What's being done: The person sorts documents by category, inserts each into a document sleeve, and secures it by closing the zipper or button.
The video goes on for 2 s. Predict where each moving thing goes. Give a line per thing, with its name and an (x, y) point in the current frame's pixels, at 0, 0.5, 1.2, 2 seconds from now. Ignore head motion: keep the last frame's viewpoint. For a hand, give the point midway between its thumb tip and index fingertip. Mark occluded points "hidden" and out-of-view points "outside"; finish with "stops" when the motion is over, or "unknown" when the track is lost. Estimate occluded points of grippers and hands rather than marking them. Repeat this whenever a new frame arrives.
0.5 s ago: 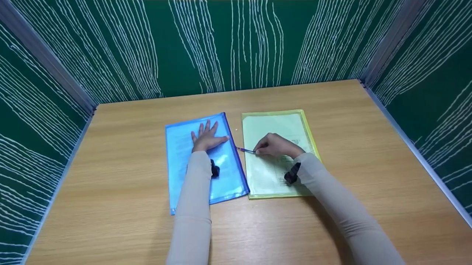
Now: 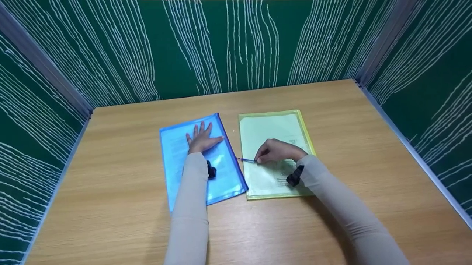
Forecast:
left hand: (226, 128) (224, 128) (217, 128) unknown
right hand: (266, 160) (269, 168) (275, 182) unknown

